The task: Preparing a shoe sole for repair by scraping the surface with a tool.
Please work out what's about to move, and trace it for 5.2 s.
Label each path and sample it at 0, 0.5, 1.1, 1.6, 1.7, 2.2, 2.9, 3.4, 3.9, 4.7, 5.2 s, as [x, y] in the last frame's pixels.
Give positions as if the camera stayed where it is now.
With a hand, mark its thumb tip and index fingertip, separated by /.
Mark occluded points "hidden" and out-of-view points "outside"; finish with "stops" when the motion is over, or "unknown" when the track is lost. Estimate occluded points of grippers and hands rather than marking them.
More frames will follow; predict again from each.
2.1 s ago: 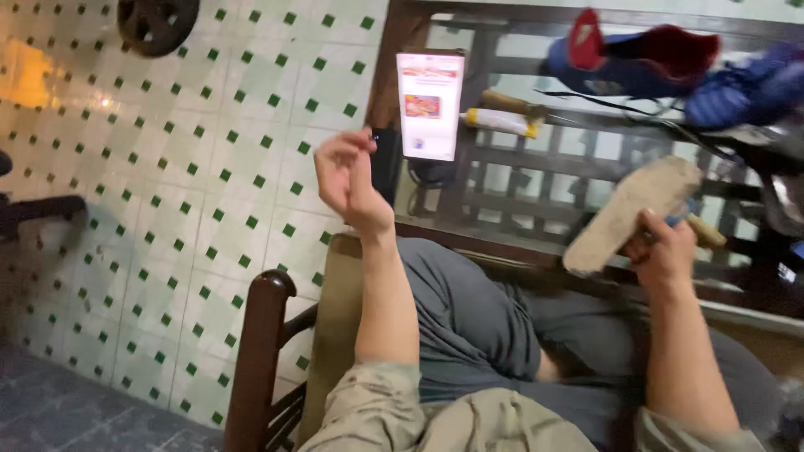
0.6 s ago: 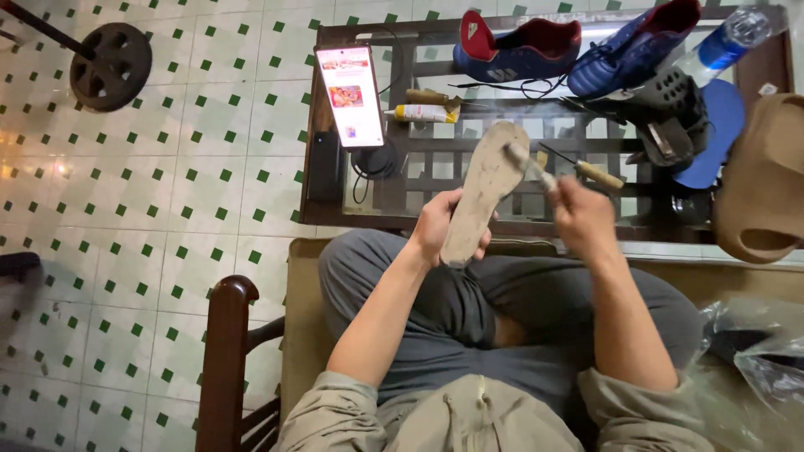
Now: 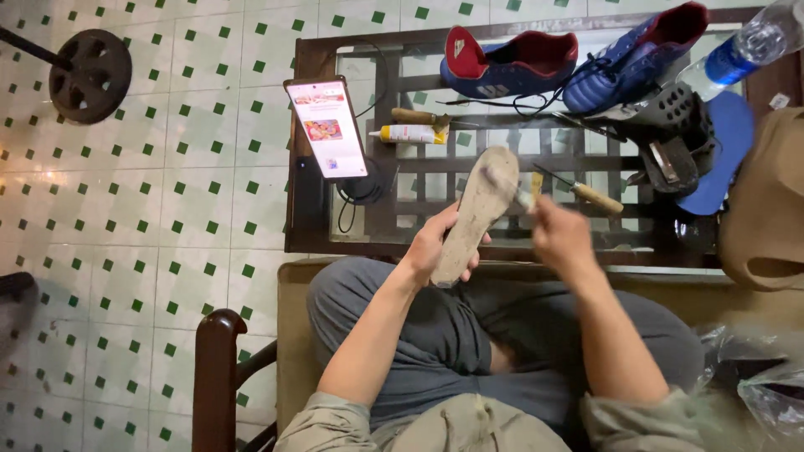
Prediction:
beige shoe sole: [477, 215] [478, 219] [521, 224] [529, 203] [529, 206] [529, 207] [534, 212] stops
blue and white toothbrush: [528, 202] [530, 212] [574, 207] [576, 191] [577, 193] [572, 194] [578, 198] [574, 201] stops
left hand: [455, 207]/[484, 204] [455, 212]/[482, 198] [471, 228]/[479, 207] [351, 177]/[299, 136] [354, 175]/[308, 137] [354, 176]/[311, 138] [191, 196]/[152, 201] [216, 186]/[189, 192] [232, 179]/[202, 182] [260, 187]/[220, 179] [248, 182]/[224, 180]
right hand: [530, 211]/[535, 211] [532, 220]/[533, 220] [540, 219]/[544, 231] [541, 199]/[544, 207] [542, 201]/[544, 208] [541, 203]/[543, 210] [547, 210]/[549, 214] [549, 210]/[549, 218] stops

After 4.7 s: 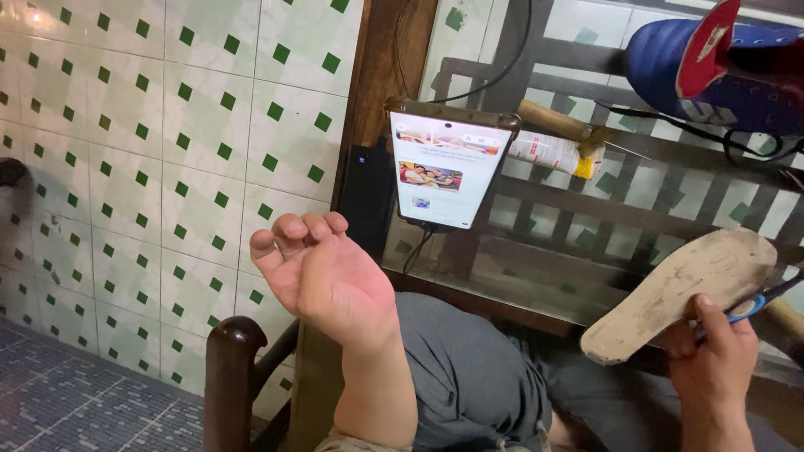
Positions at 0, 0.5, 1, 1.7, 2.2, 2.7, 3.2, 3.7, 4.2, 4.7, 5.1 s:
beige shoe sole: [678, 293] [678, 292] [675, 292] [663, 289] [659, 281] [653, 278] [661, 299] [610, 316] [595, 275] [583, 267] [589, 275]
blue and white toothbrush: [756, 303] [753, 303] [751, 302] [737, 295] [736, 282] [735, 283] [723, 308] [680, 314] [667, 234] stops
left hand: [330, 243]/[268, 228] [312, 232]/[274, 226] [462, 233]/[373, 143] [429, 398]/[383, 389] outside outside [679, 375]/[669, 336] [598, 320]/[611, 312] [562, 252]/[615, 280] [547, 250]/[598, 274] [554, 255]/[604, 280]
right hand: [705, 299]/[701, 306] [703, 300]/[697, 308] [702, 298]/[696, 306] [688, 294]/[684, 293] [680, 277]/[679, 287] [683, 276]/[682, 280] [674, 307]/[672, 316] [636, 323]/[628, 324] [672, 249]/[655, 253] [651, 247]/[650, 240] [654, 248]/[653, 238]

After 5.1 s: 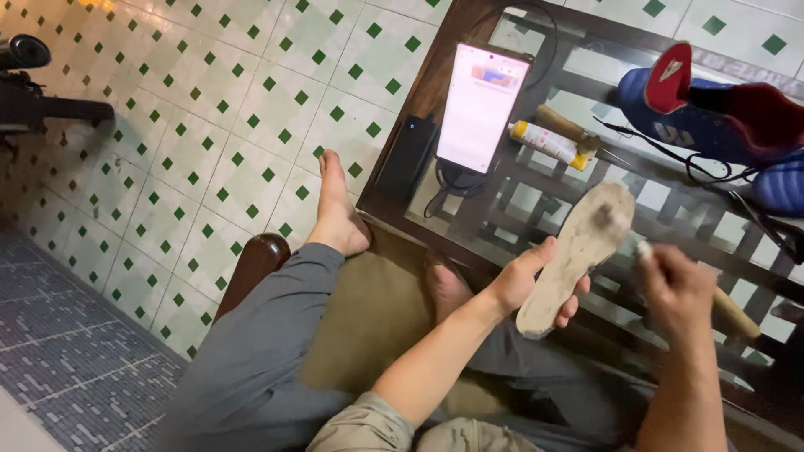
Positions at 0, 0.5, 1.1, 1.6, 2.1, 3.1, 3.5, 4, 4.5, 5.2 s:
beige shoe sole: [575, 259] [577, 262] [574, 250] [576, 265] [571, 259] [561, 257] [559, 254] [571, 252] [571, 260] [473, 232]
blue and white toothbrush: [643, 249] [624, 258] [608, 276] [640, 246] [659, 245] [665, 244] [637, 259] [576, 280] [649, 237] [568, 267]
left hand: [548, 237]/[587, 265] [549, 242]/[583, 271] [545, 235]/[584, 265] [544, 239]/[582, 272] [544, 241]/[578, 263] [532, 233]/[572, 266] [532, 230]/[567, 263] [521, 215]/[573, 249] [525, 225]/[577, 248] [462, 257]/[484, 265]
right hand: [635, 261]/[635, 255] [635, 257]/[634, 256] [628, 270]/[630, 268] [640, 258]/[641, 253] [648, 255]/[648, 252] [666, 259]/[657, 246] [644, 274]/[636, 259] [603, 279]/[603, 274] [641, 253]/[638, 250] [586, 289]/[583, 278]

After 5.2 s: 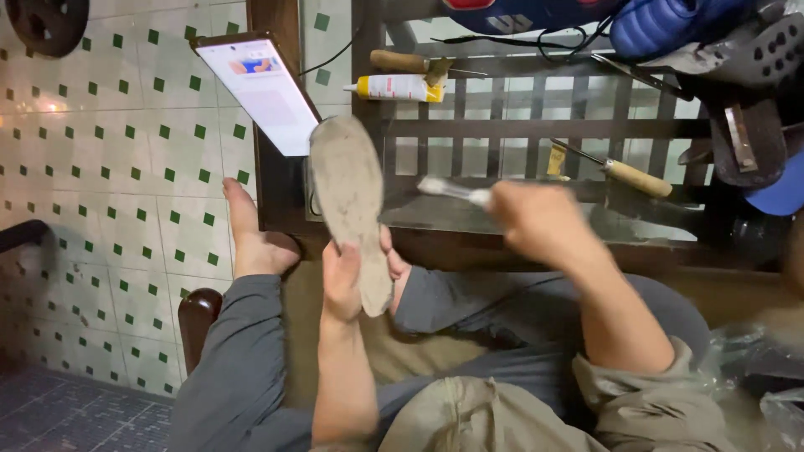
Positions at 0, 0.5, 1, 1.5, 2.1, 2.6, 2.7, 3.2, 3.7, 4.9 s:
beige shoe sole: [352, 211] [324, 228] [321, 226] [323, 229] [396, 195] [418, 185] [415, 185] [407, 191] [486, 155] [443, 158]
blue and white toothbrush: [481, 197] [489, 183] [511, 144] [595, 128] [521, 180] [572, 155] [561, 160] [626, 130] [521, 146] [624, 138]
scraping tool with light wooden handle: [614, 168] [614, 168] [614, 168] [606, 157] [565, 171] [517, 188] [516, 191] [496, 204] [534, 178] [540, 131]
left hand: [344, 243]/[385, 236] [327, 270]/[363, 250] [326, 274]/[361, 250] [326, 276]/[363, 251] [444, 233]/[432, 210] [463, 226]/[453, 208] [460, 227]/[450, 210] [453, 226]/[442, 208] [505, 193]/[490, 166] [397, 174]/[458, 165]
right hand: [506, 211]/[500, 202] [502, 196]/[506, 192] [510, 167]/[517, 161] [594, 144]/[609, 136] [500, 210]/[500, 196] [556, 186]/[565, 165] [560, 181]/[571, 165] [600, 149]/[618, 136] [512, 168]/[515, 172] [565, 153]/[571, 148]

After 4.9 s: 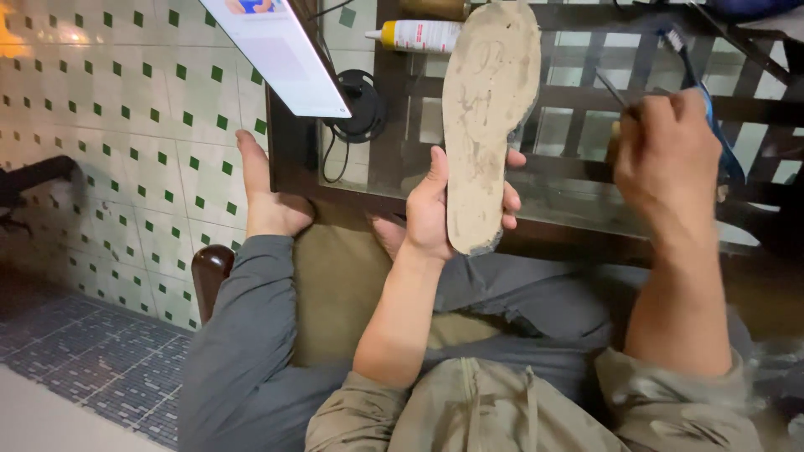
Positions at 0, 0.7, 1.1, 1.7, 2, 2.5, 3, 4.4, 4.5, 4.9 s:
beige shoe sole: [485, 128] [456, 122] [470, 116] [528, 98] [537, 95] [543, 99] [541, 100] [545, 104] [542, 100] [541, 99]
blue and white toothbrush: [711, 116] [697, 82] stops
scraping tool with light wooden handle: [631, 110] [530, 204] [537, 205] [563, 212] [576, 199] [581, 191] [576, 208] [585, 200] stops
left hand: [430, 145]/[501, 138] [402, 141]/[473, 130] [416, 133]/[484, 131] [469, 109]/[537, 108] [478, 107]/[544, 108] [485, 109]/[552, 111] [483, 110]/[549, 108] stops
right hand: [630, 129]/[638, 124] [543, 229]/[534, 215] [554, 227]/[539, 209] [591, 226]/[573, 202] [596, 219]/[583, 195] [599, 221]/[584, 198] [600, 223]/[585, 198] [607, 218]/[593, 192] [609, 224]/[591, 196] [611, 224]/[590, 199]

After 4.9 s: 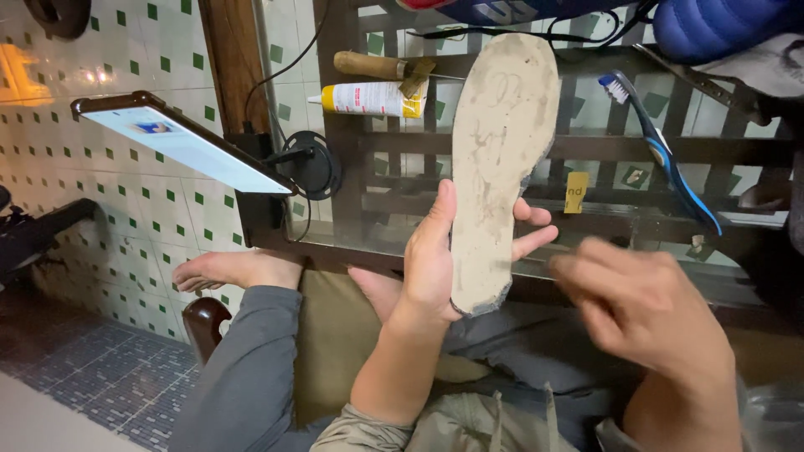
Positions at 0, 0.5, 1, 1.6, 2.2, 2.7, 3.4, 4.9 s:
beige shoe sole: [496, 173] [497, 174] [502, 174] [509, 174] [508, 177] [509, 173] [501, 176] [494, 190]
scraping tool with light wooden handle: [553, 269] [552, 272] [542, 284] [538, 271] [537, 277] [541, 257] [535, 266] [570, 226]
left hand: [439, 186]/[509, 175] [439, 185]/[508, 175] [444, 185]/[514, 176] [450, 185]/[522, 180] [450, 187]/[521, 181] [451, 188]/[522, 183] [445, 192]/[510, 174] [442, 204]/[499, 192]
right hand: [582, 297]/[557, 273] [571, 294]/[553, 274] [571, 306]/[549, 284] [566, 289]/[543, 265] [563, 293]/[540, 268] [565, 279]/[544, 257] [564, 276]/[554, 265] [589, 238]/[577, 220]

